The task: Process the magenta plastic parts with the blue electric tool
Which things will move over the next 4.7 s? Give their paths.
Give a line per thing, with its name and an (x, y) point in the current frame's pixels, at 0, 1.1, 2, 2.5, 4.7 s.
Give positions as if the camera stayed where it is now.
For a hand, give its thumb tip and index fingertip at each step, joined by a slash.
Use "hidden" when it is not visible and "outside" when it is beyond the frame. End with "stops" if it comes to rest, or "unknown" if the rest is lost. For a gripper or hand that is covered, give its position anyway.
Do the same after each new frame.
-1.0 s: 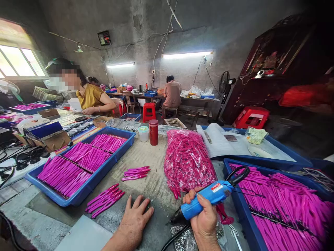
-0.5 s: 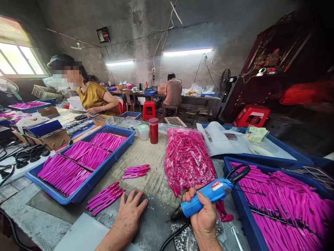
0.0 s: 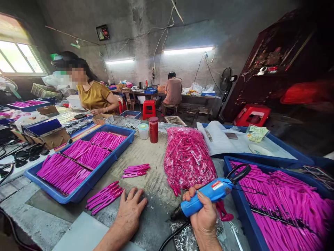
left hand: (137, 207)/(147, 201) (136, 170)/(138, 170) (134, 196)/(136, 199) (134, 202)/(135, 205) (147, 201)/(145, 199)

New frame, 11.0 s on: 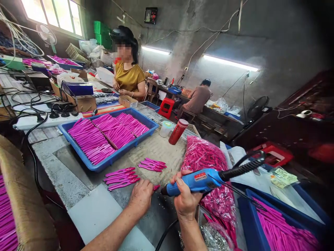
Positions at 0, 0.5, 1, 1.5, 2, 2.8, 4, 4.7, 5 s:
blue electric screwdriver: (194, 182) (216, 202) (217, 203) (213, 203) (217, 206) (215, 206) (199, 182) (191, 175) (190, 175)
right hand: (178, 177)/(185, 174) (200, 194)/(204, 191) (203, 196)/(206, 193) (200, 195)/(201, 191) (203, 197)/(205, 194) (202, 198)/(203, 194) (186, 178)/(190, 175) (178, 172)/(183, 169) (179, 171)/(183, 169)

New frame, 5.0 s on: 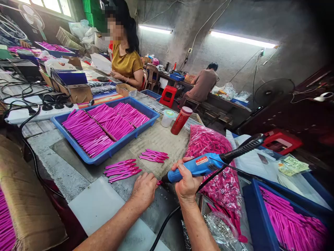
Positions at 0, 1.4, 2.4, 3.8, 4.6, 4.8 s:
blue electric screwdriver: (194, 167) (194, 168) (248, 226) (245, 222) stops
magenta plastic part: (158, 183) (158, 184) (155, 180) (156, 182) (152, 189) (153, 188)
left hand: (156, 185)/(155, 187) (155, 184)/(155, 187) (154, 181)/(154, 188) (154, 185)/(153, 188) (151, 190)/(150, 190) (152, 189)/(151, 191)
right hand: (181, 164)/(186, 161) (179, 163)/(185, 162) (238, 215)/(232, 210) (238, 213)/(232, 207) stops

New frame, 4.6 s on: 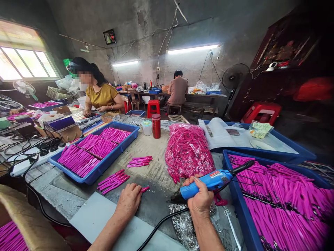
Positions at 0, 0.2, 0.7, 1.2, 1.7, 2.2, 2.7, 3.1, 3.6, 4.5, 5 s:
blue electric screwdriver: (205, 183) (205, 183) (206, 183) (205, 183) (205, 183) (206, 183) (206, 183) (206, 183) (206, 182) (191, 180) (166, 171)
magenta plastic part: (143, 190) (143, 189) (148, 190) (148, 191) (148, 193) (146, 191) (144, 187) (145, 189) (149, 197) (151, 200) (151, 201)
left hand: (141, 192)/(142, 193) (141, 190)/(143, 193) (146, 191)/(147, 196) (146, 192)/(146, 198) (146, 194)/(147, 199) (144, 190)/(145, 195) (143, 188)/(144, 191) (144, 190)/(146, 191) (147, 196)/(146, 203) (147, 200)/(148, 204) (148, 200)/(149, 205)
right hand: (197, 178)/(198, 178) (197, 178)/(198, 178) (197, 178)/(199, 178) (197, 178)/(198, 178) (197, 178)/(198, 177) (198, 177)/(199, 177) (198, 177)/(199, 177) (199, 177)/(199, 177) (198, 178)/(199, 177) (180, 177)/(184, 174) (154, 172)/(160, 167)

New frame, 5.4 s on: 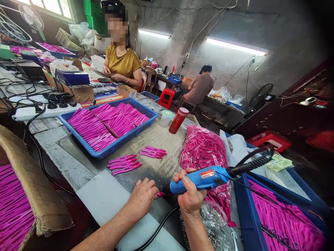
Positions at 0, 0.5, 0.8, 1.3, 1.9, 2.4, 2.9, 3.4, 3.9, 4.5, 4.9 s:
blue electric screwdriver: (199, 180) (198, 179) (184, 167) (181, 166) (227, 194) (240, 208) (236, 207) stops
magenta plastic part: (159, 195) (159, 194) (159, 195) (159, 194) (159, 193) (158, 182) (160, 182) stops
left hand: (156, 193)/(155, 199) (157, 195)/(155, 198) (157, 194)/(156, 197) (156, 193)/(155, 197) (156, 192)/(156, 196) (156, 182)/(157, 188) (160, 183)/(158, 190) (161, 186)/(160, 192) stops
right hand: (185, 176)/(190, 172) (183, 174)/(188, 171) (169, 167)/(174, 165) (168, 165)/(173, 163) (211, 183)/(215, 183) (229, 199)/(227, 196) (229, 197)/(224, 194) stops

